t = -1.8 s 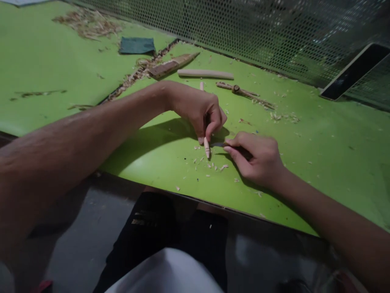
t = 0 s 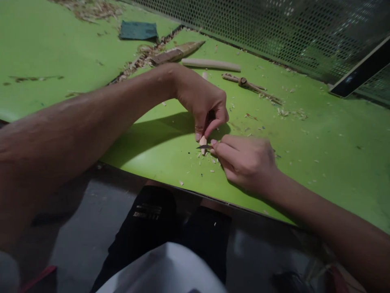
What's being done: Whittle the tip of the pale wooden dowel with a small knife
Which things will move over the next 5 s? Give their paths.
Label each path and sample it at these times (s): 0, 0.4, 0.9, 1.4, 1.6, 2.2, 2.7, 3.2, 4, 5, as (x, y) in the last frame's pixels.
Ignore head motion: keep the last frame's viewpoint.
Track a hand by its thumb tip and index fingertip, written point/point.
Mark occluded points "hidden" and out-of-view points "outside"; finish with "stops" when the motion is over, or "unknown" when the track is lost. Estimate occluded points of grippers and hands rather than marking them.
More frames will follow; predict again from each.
pale wooden dowel with tapered tip: (203, 141) (203, 141) (204, 141) (205, 142) (205, 142) (204, 139) (204, 140) (210, 138) (211, 140) (213, 140)
small carving knife: (208, 146) (209, 148) (211, 152) (213, 153) (213, 158) (212, 148) (211, 153) (220, 146) stops
left hand: (211, 148)/(204, 137) (210, 146)/(204, 137) (211, 142)/(203, 136) (206, 138)/(203, 136) (211, 142)/(202, 135) (205, 140)/(209, 140) (206, 142)/(207, 140) (212, 141)/(213, 141) (217, 145)/(211, 139) (215, 141)/(212, 136)
right hand: (216, 148)/(215, 156) (216, 149)/(217, 156) (223, 153)/(219, 159) (222, 155)/(221, 159) (222, 158)/(222, 161) (219, 150)/(220, 158) (219, 155)/(220, 162) (224, 148)/(225, 154) (221, 148)/(226, 156) (223, 149)/(228, 157)

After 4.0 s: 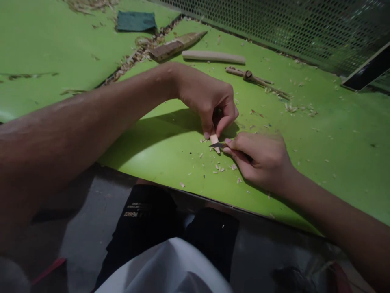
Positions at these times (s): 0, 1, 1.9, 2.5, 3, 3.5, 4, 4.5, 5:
small carving knife: (222, 145) (225, 146) (224, 158) (226, 146) (223, 147) (224, 159) (221, 147) (222, 148) (226, 147)
right hand: (225, 148)/(230, 155) (227, 148)/(232, 157) (229, 157)/(234, 166) (228, 149)/(234, 158) (227, 150)/(233, 161) (229, 158)/(236, 169) (226, 149)/(231, 159) (228, 152)/(233, 161) (230, 150)/(233, 158)

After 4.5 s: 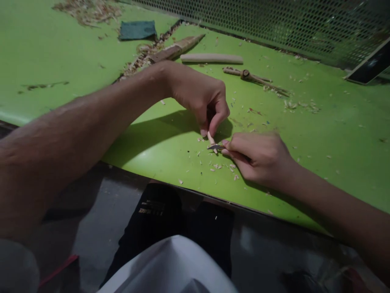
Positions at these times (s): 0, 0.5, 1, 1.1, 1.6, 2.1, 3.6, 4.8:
pale wooden dowel with tapered tip: (211, 139) (211, 140) (210, 141) (211, 142) (209, 140) (209, 138) (219, 137) (218, 137)
small carving knife: (219, 146) (223, 145) (218, 147) (219, 148) (220, 152) (226, 144) (225, 141) (223, 141)
left hand: (213, 138)/(211, 137) (211, 139)/(209, 137) (209, 138)/(210, 138) (209, 139)/(210, 139) (207, 139)/(209, 138) (202, 130)/(206, 134) (220, 135)/(223, 140) (226, 139)/(222, 137)
right hand: (225, 150)/(231, 159) (226, 148)/(231, 156) (223, 148)/(228, 157) (224, 150)/(229, 159) (228, 153)/(230, 160) (228, 148)/(234, 157) (227, 143)/(233, 150) (231, 142)/(238, 152)

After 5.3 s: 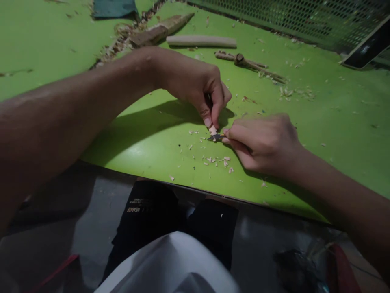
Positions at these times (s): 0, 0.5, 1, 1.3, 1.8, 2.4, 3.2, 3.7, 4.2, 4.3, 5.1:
pale wooden dowel with tapered tip: (213, 129) (212, 128) (212, 127) (211, 126) (212, 126) (211, 125) (212, 125) (209, 125) (212, 123) (212, 124) (203, 118)
small carving knife: (220, 138) (223, 134) (219, 132) (219, 133) (221, 137) (220, 131) (220, 134) (224, 130) (220, 130) (220, 130) (219, 141)
left hand: (220, 130)/(215, 128) (215, 130)/(214, 126) (211, 127)/(214, 128) (212, 128)/(214, 127) (211, 127)/(215, 127) (212, 127)/(215, 125) (211, 127)/(217, 128) (216, 126)/(212, 124) (216, 126)/(214, 124) (215, 126)/(215, 125) (208, 121)/(204, 115)

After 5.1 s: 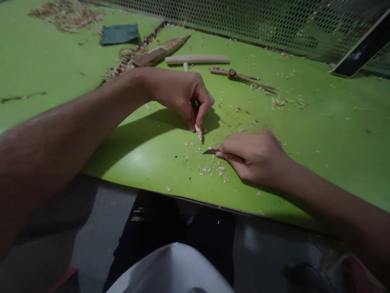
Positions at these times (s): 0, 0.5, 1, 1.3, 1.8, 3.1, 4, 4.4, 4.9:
pale wooden dowel with tapered tip: (198, 130) (206, 136) (207, 137) (207, 137) (208, 138) (207, 139) (207, 142) (202, 140) (203, 149)
small carving knife: (214, 151) (216, 141) (213, 142) (214, 142) (217, 147) (215, 144) (216, 151) (216, 144) (209, 148)
left hand: (203, 133)/(199, 127) (206, 138)/(211, 138) (205, 139)/(211, 137) (204, 139)/(211, 137) (205, 138)/(208, 137) (210, 143)/(208, 139) (205, 140)/(202, 139) (200, 137)/(198, 136) (202, 144)/(204, 144)
right hand: (219, 152)/(225, 160) (217, 142)/(223, 150) (219, 141)/(226, 153) (223, 142)/(229, 154) (222, 147)/(230, 155) (218, 144)/(228, 155) (219, 151)/(227, 160) (220, 146)/(226, 155) (213, 148)/(222, 157)

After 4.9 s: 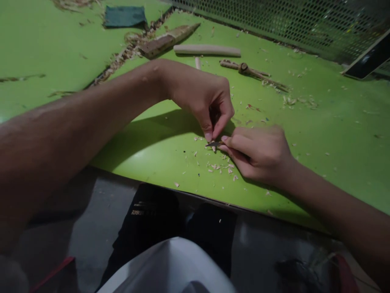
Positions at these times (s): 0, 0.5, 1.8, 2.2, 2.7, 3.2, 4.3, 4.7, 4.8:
small carving knife: (218, 144) (217, 142) (220, 146) (227, 151) (222, 140) stops
left hand: (212, 139)/(214, 140) (217, 138)/(217, 140) (219, 138)/(216, 138) (221, 140)/(217, 137) (225, 139)/(221, 135) (223, 138)/(221, 136) (218, 139)/(220, 136) (219, 137)/(220, 136) (220, 136)/(219, 135)
right hand: (223, 145)/(231, 154) (221, 143)/(229, 153) (231, 146)/(239, 161) (230, 150)/(239, 158) (227, 140)/(236, 153) (230, 143)/(240, 154) (228, 143)/(234, 154) stops

